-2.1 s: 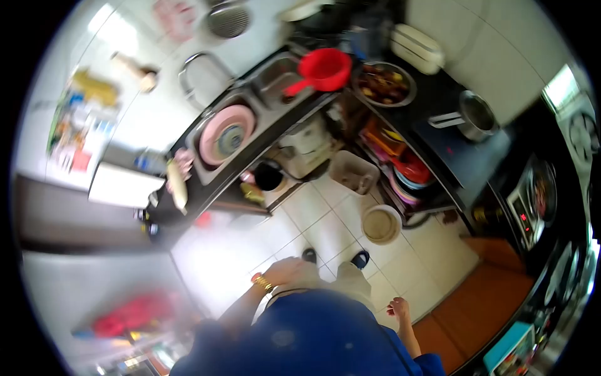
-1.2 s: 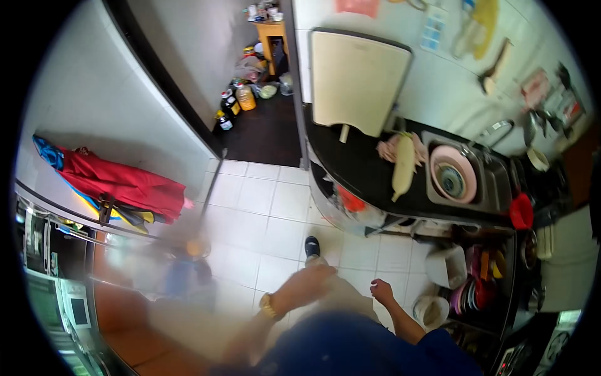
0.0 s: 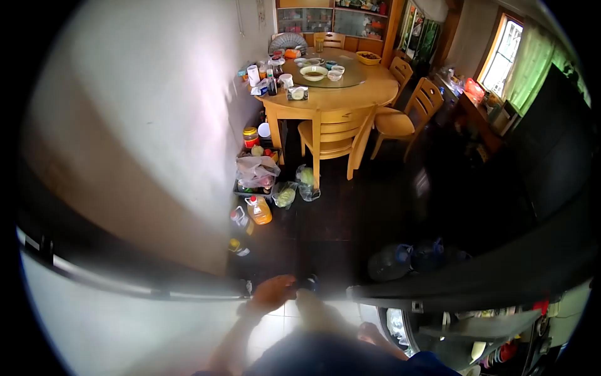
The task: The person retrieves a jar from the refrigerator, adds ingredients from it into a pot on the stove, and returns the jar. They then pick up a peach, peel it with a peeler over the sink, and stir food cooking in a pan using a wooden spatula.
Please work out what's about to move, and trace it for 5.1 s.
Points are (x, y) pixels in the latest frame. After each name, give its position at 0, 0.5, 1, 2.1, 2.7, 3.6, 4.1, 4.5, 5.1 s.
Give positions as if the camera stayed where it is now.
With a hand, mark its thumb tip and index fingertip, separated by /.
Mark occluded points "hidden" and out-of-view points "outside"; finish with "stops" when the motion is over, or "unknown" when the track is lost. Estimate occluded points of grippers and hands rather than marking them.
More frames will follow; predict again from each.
jar with green label: hidden hidden hidden hidden hidden (554, 144) (554, 144) (558, 168) (529, 161)
clear plastic jar lid: hidden hidden hidden hidden hidden (556, 145) (556, 145) (560, 168) (531, 160)
dark gray refrigerator door: (566, 169) (566, 169) (566, 169) (566, 169) (566, 169) (572, 184) (573, 215) (566, 225) (567, 184)
left hand: (294, 291)/(292, 280) (337, 193)/(337, 191) (398, 121)/(399, 121) (499, 134)/(499, 137) (525, 146)/(527, 148) (551, 140)/(555, 141) (562, 152)/(563, 156) (557, 168)/(564, 167) (526, 156)/(535, 164)
right hand: (355, 329)/(357, 330) (371, 242)/(373, 242) (390, 231)/(393, 232) (513, 175)/(512, 176) (526, 185)/(526, 186) (530, 196)/(529, 197) (529, 216)/(528, 215) (528, 220)/(527, 221) (530, 153)/(532, 165)

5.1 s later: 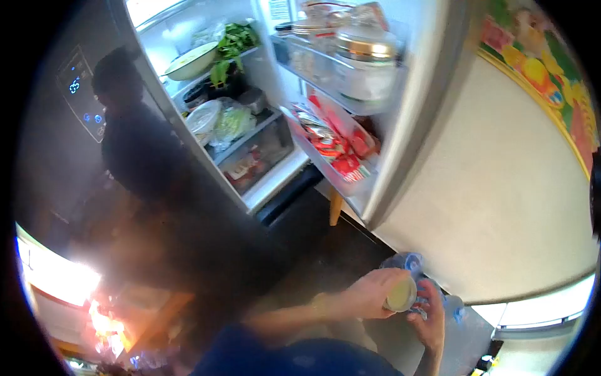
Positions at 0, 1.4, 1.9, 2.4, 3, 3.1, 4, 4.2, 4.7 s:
jar with green label: (399, 292) (547, 341) (563, 290) (562, 224) (533, 161) (523, 145) (455, 83) (438, 75) (412, 69)
clear plastic jar lid: (413, 293) hidden (573, 292) hidden hidden hidden (449, 76) (431, 67) (407, 63)
left hand: (395, 309)/(406, 272) (553, 328)/(549, 336) (568, 277)/(566, 284) (560, 216)/(563, 220) (533, 154)/(533, 154) (527, 142)/(525, 142) (460, 79)/(455, 75) (445, 69)/(439, 66) (418, 60)/(412, 60)

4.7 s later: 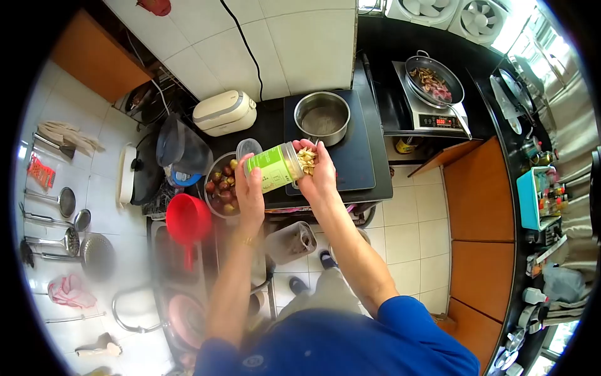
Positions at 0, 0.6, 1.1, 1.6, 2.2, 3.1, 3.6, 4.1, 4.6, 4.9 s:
jar with green label: (274, 167) (305, 146) (303, 135) (294, 128) (259, 159) (277, 132) (287, 119) (274, 124) (223, 264) (217, 354)
clear plastic jar lid: (249, 150) (285, 135) hidden hidden (284, 144) (248, 112) (267, 111) (250, 166) (236, 229) (209, 351)
left hand: (256, 169)/(255, 155) (273, 145)/(289, 139) (274, 137)/(296, 130) (267, 131)/(291, 126) (238, 160)/(265, 143) (262, 132)/(253, 120) (262, 116)/(270, 112) (249, 125)/(276, 117) (202, 254)/(220, 236) (203, 361)/(204, 346)
right hand: (322, 143)/(304, 141) (341, 122)/(324, 117) (347, 114)/(329, 108) (348, 107)/(329, 102) (332, 119)/(319, 124) (304, 110)/(292, 110) (329, 103)/(313, 102) (323, 91)/(322, 90) (236, 214)/(228, 210) (195, 341)/(192, 340)

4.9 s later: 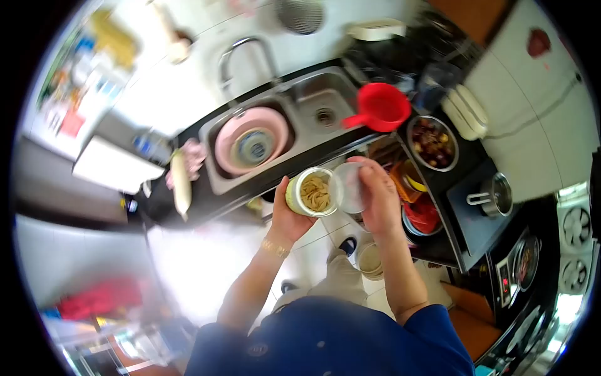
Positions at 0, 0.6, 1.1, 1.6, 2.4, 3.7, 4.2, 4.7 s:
jar with green label: (311, 193) (128, 287) (85, 272) (71, 219) (92, 132) (176, 15) outside outside
clear plastic jar lid: (350, 187) (119, 283) (76, 266) (68, 213) (95, 131) (175, 15) outside outside
left hand: (281, 177)/(313, 172) (129, 287)/(135, 275) (97, 275)/(104, 267) (76, 226)/(81, 221) (91, 133)/(95, 129) (175, 15)/(183, 14) outside outside
right hand: (367, 167)/(353, 160) (123, 278)/(117, 264) (89, 277)/(80, 266) (74, 217)/(74, 207) (97, 131)/(101, 126) (177, 15)/(181, 12) outside outside

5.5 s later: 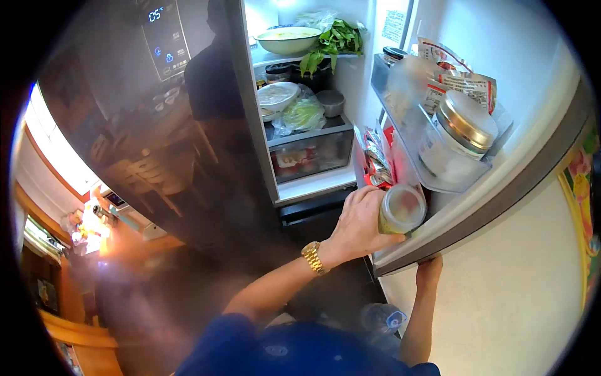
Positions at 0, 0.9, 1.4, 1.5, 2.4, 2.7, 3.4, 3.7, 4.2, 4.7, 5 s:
jar with green label: (399, 211) (286, 159) hidden hidden hidden hidden hidden hidden hidden hidden hidden
clear plastic jar lid: (405, 206) (288, 142) hidden hidden hidden hidden hidden hidden hidden hidden hidden
dark gray refrigerator door: (470, 155) (353, 106) (361, 100) stops
left hand: (398, 239)/(388, 191) (313, 245)/(290, 212) (281, 203)/(272, 211) (280, 199)/(280, 206) outside outside outside outside unknown
right hand: (435, 247)/(427, 239) (323, 255)/(330, 242) (334, 314)/(336, 309) (335, 354)/(339, 352) outside outside outside outside outside outside outside

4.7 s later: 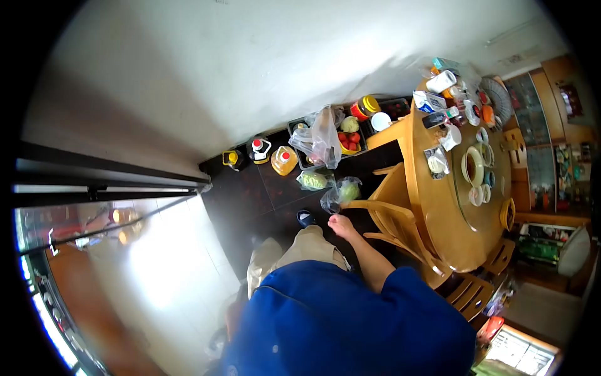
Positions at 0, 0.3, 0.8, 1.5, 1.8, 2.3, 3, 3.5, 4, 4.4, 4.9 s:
left hand: (239, 304)/(239, 299) (190, 281)/(192, 276) (264, 241)/(265, 237) (355, 255)/(356, 255) (414, 323)/(412, 321) (455, 328)/(453, 328) (470, 344)/(468, 343) (495, 318)/(493, 317) (499, 325)/(497, 325) (504, 314)/(503, 312) (496, 309)/(495, 309)
right hand: (327, 223)/(329, 220) (331, 240)/(334, 237) (365, 262)/(364, 261) (333, 339)/(331, 339) (370, 359)/(370, 358) (385, 358)/(384, 358) (426, 366)/(425, 364) (450, 346)/(448, 346) (463, 336)/(461, 336) (489, 330)/(486, 329) (500, 318)/(498, 318)

